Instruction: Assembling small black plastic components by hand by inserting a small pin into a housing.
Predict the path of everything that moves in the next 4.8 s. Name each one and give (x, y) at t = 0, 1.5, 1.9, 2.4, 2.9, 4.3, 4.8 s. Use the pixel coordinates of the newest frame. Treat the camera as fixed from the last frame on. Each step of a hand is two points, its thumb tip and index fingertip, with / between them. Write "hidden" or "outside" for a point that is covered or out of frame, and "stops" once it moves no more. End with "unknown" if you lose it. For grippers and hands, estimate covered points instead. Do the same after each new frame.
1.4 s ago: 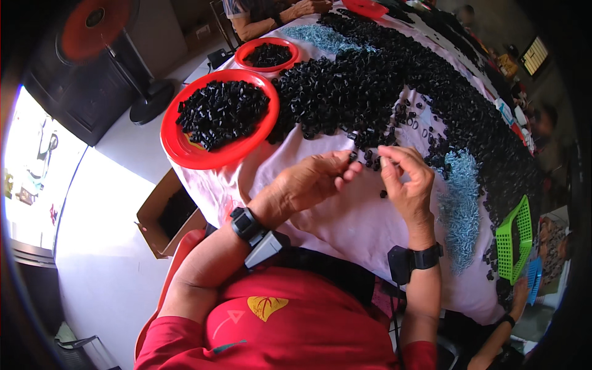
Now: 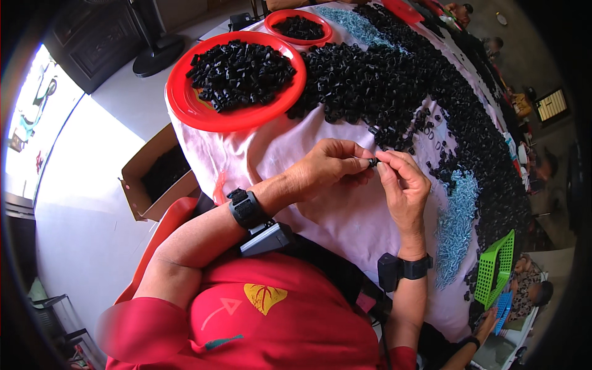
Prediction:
left hand: (367, 161)/(371, 163) (363, 174)/(364, 170) (367, 168)/(366, 165) (370, 161)/(370, 165) (368, 158)/(370, 165) (372, 163)/(376, 166) (367, 154)/(373, 165)
right hand: (382, 163)/(381, 153) (377, 173)/(378, 167) (378, 167)/(379, 159) (373, 173)/(378, 153) (367, 174)/(379, 148) (375, 171)/(384, 147) (376, 171)/(381, 151)

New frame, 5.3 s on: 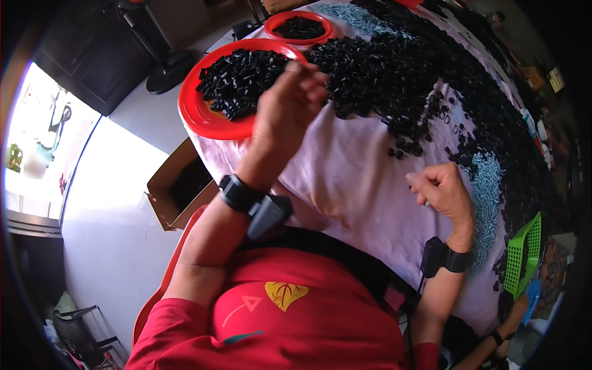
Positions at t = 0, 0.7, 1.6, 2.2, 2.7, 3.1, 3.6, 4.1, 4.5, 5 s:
small light blue pin: hidden hidden hidden hidden hidden hidden hidden hidden (409, 148) (390, 155)
left hand: (290, 62)/(310, 67) (439, 254)/(437, 237) (406, 367)/(424, 361) (360, 175)/(376, 156) (381, 159)/(399, 144) (358, 178)/(372, 128) (373, 149)/(385, 133) (384, 135)/(386, 133) (383, 138)/(394, 150) (381, 161)/(391, 154)
right hand: (414, 169)/(419, 186) (417, 163)/(414, 160) (417, 152)/(413, 134) (428, 152)/(426, 141) (443, 152)/(441, 142) (450, 151)/(449, 144) (433, 155)/(434, 153) (419, 153)/(420, 151) (415, 151)/(413, 147) (400, 157)/(398, 150)

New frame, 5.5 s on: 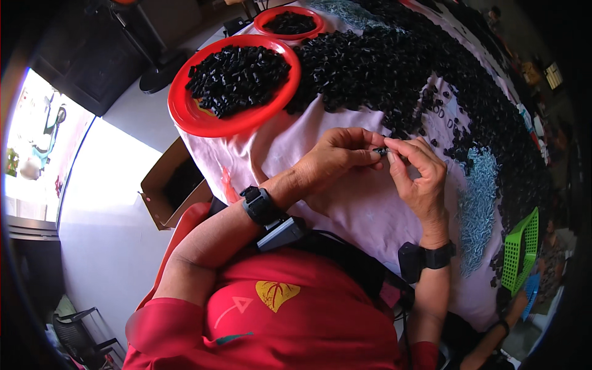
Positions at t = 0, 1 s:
small black plastic housing: (379, 152) (367, 141)
left hand: (377, 152)/(384, 143) (363, 144)/(371, 139)

